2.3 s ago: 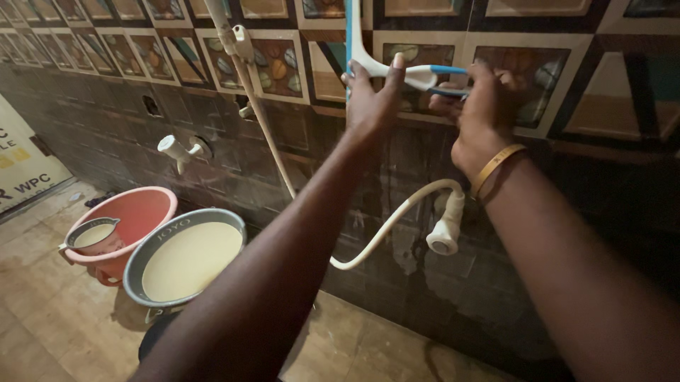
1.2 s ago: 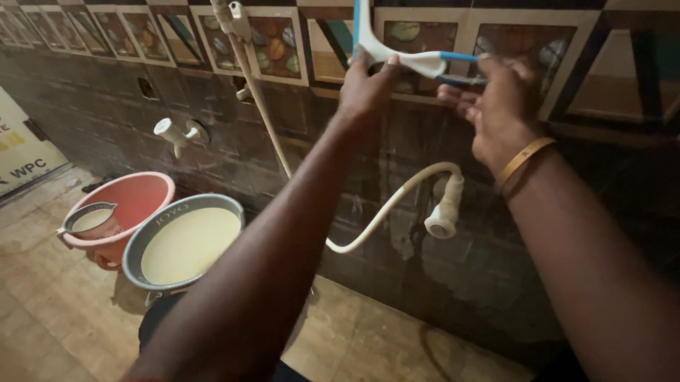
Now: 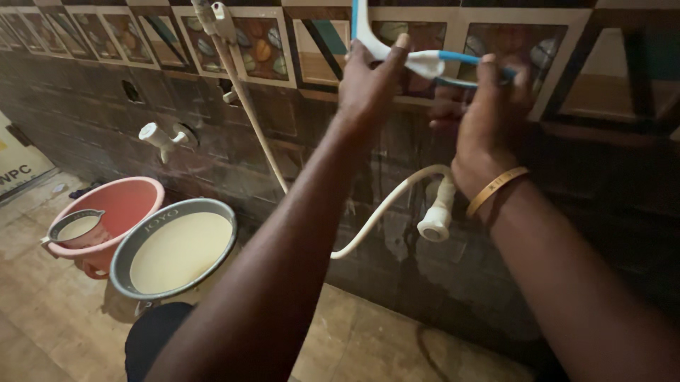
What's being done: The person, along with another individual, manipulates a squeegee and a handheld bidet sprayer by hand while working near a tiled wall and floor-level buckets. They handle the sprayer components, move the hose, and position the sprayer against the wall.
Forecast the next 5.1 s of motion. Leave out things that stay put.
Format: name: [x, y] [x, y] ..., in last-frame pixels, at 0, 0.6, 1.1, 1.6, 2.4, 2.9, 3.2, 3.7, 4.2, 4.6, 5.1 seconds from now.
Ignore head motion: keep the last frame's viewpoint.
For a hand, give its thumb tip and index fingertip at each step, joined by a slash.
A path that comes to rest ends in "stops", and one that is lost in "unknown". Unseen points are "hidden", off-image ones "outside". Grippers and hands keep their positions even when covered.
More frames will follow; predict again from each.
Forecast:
white and blue squeegee: [399, 56] [353, 62] [356, 57] [386, 51] [370, 53] [366, 59] [377, 51] [375, 47] [355, 51] [353, 54] [384, 43]
left hand: [403, 45]/[359, 42] [363, 38]/[305, 38] [364, 39]/[317, 36] [395, 34]/[336, 28] [376, 45]/[326, 43] [374, 45]/[326, 43] [382, 44]/[337, 42] [380, 38]/[330, 33] [360, 40]/[310, 36] [361, 38]/[308, 39] [389, 38]/[344, 27]
right hand: [493, 56]/[487, 65] [423, 65]/[418, 72] [424, 62]/[416, 73] [465, 49]/[461, 52] [449, 48]/[446, 54] [441, 60]/[433, 65] [472, 49]/[457, 56] [465, 49]/[448, 57] [435, 50]/[416, 59] [434, 51]/[415, 61] [485, 40]/[470, 48]

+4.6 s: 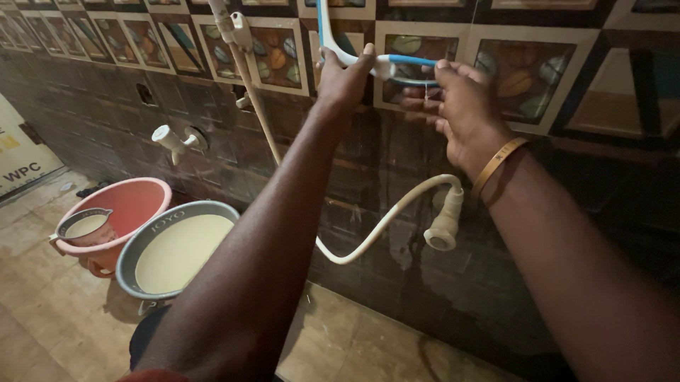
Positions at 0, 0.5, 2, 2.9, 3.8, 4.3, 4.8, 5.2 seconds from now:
white and blue squeegee: [363, 63] [394, 53] [370, 61] [384, 54] [392, 66] [409, 81] stops
left hand: [372, 48]/[319, 47] [399, 49]/[356, 37] [361, 63]/[332, 53] [375, 74]/[343, 52] [397, 52]/[342, 40] [418, 73]/[360, 38] [424, 87]/[378, 24] [435, 91]/[386, 30]
right hand: [443, 62]/[424, 72] [494, 53]/[479, 60] [463, 36]/[450, 51] [482, 24]/[475, 22] [484, 78]/[471, 83] [490, 108]/[466, 115] [479, 136]/[455, 142] [476, 140]/[446, 147]

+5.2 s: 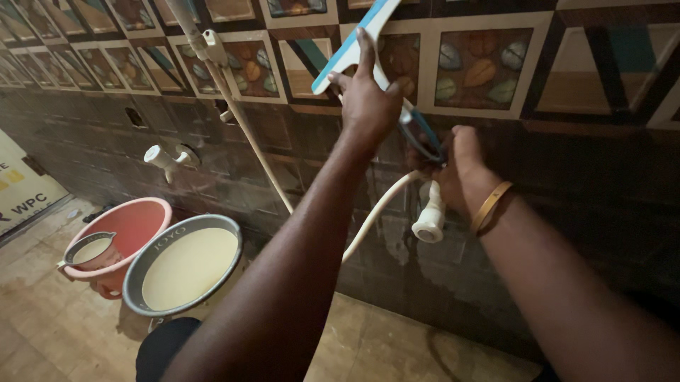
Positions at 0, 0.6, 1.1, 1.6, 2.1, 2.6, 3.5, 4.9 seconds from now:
white and blue squeegee: [382, 80] [386, 74] [384, 77] [377, 68] [379, 58] [362, 55] [331, 88] [342, 97]
left hand: [409, 83]/[353, 26] [392, 99]/[368, 22] [403, 80]/[385, 26] [377, 84]/[386, 29] [349, 88]/[352, 84] [326, 104]/[339, 131] [300, 133]/[312, 155] [328, 144]/[340, 171]
right hand: [456, 129]/[426, 138] [413, 114]/[397, 129] [394, 113]/[382, 109] [377, 105]/[371, 98] [357, 89]/[360, 79] [341, 85]/[335, 81] [311, 117]/[303, 121] [330, 126]/[324, 130]

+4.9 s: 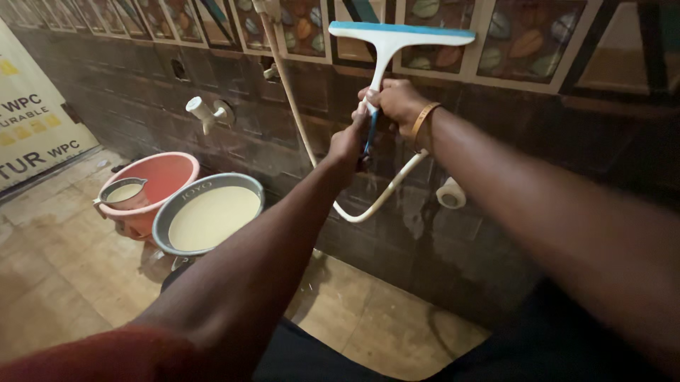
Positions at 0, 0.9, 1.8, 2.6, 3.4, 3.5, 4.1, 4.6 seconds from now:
white and blue squeegee: [381, 64] [385, 77] [390, 83] [385, 90] [384, 78] [382, 61] [382, 22] [381, 38]
left hand: [362, 109]/[369, 138] [367, 112]/[382, 137] [379, 120]/[394, 146] [366, 124]/[378, 151] [367, 118]/[385, 132] [365, 102]/[384, 118] [366, 68]/[385, 91] [373, 73]/[395, 100]
right hand: [367, 91]/[360, 95] [372, 98]/[367, 106] [379, 102]/[373, 117] [376, 111]/[364, 123] [375, 103]/[368, 113] [373, 87]/[367, 98] [371, 50]/[365, 65] [376, 62]/[372, 82]

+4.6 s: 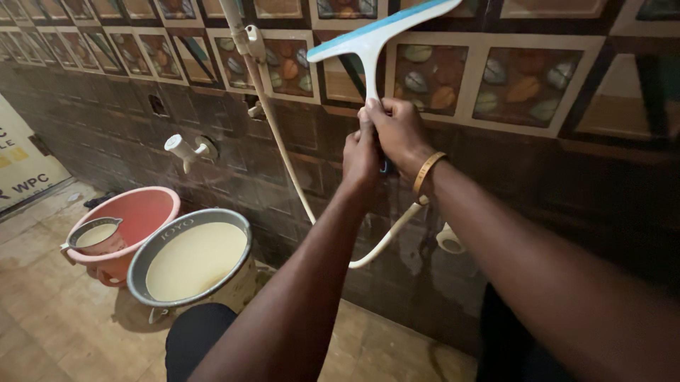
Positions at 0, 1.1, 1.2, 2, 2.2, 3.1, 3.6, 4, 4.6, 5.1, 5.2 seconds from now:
white and blue squeegee: [371, 74] [383, 54] [384, 53] [384, 72] [385, 72] [323, 69] [216, 83] [142, 89] [44, 126] outside outside
left hand: [363, 109]/[387, 135] [382, 53]/[364, 59] [381, 54]/[365, 58] [333, 57]/[360, 62] [331, 51]/[358, 56] [254, 28]/[292, 33] [132, 39]/[176, 54] [19, 42]/[88, 45] outside outside outside
right hand: [367, 100]/[362, 118] [470, 30]/[451, 40] [472, 29]/[455, 35] [464, 77]/[440, 79] [459, 87]/[430, 86] [374, 92]/[355, 97] [268, 112]/[252, 124] [208, 109]/[185, 125] [130, 151]/[106, 163] [14, 245]/[2, 275] [11, 274]/outside

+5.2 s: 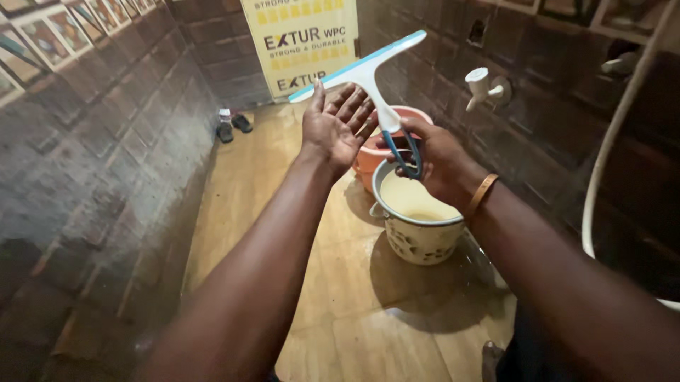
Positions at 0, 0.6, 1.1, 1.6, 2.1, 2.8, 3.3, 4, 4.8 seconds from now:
white and blue squeegee: [379, 103] [346, 192] [352, 237] [354, 269] [360, 280] [363, 271] [352, 251] [353, 253] [353, 268]
left hand: [315, 80]/[355, 83] [310, 194]/[346, 194] [322, 235]/[353, 237] [332, 265]/[355, 272] [336, 272]/[361, 283] [343, 257]/[361, 272] [337, 240]/[357, 250] [331, 238]/[352, 252] [324, 251]/[344, 264]
right hand: [404, 122]/[388, 128] [362, 198]/[355, 205] [362, 253]/[356, 251] [365, 284]/[360, 284] [371, 295]/[366, 294] [366, 275]/[365, 278] [359, 254]/[355, 249] [358, 255]/[354, 249] [357, 265]/[354, 266]

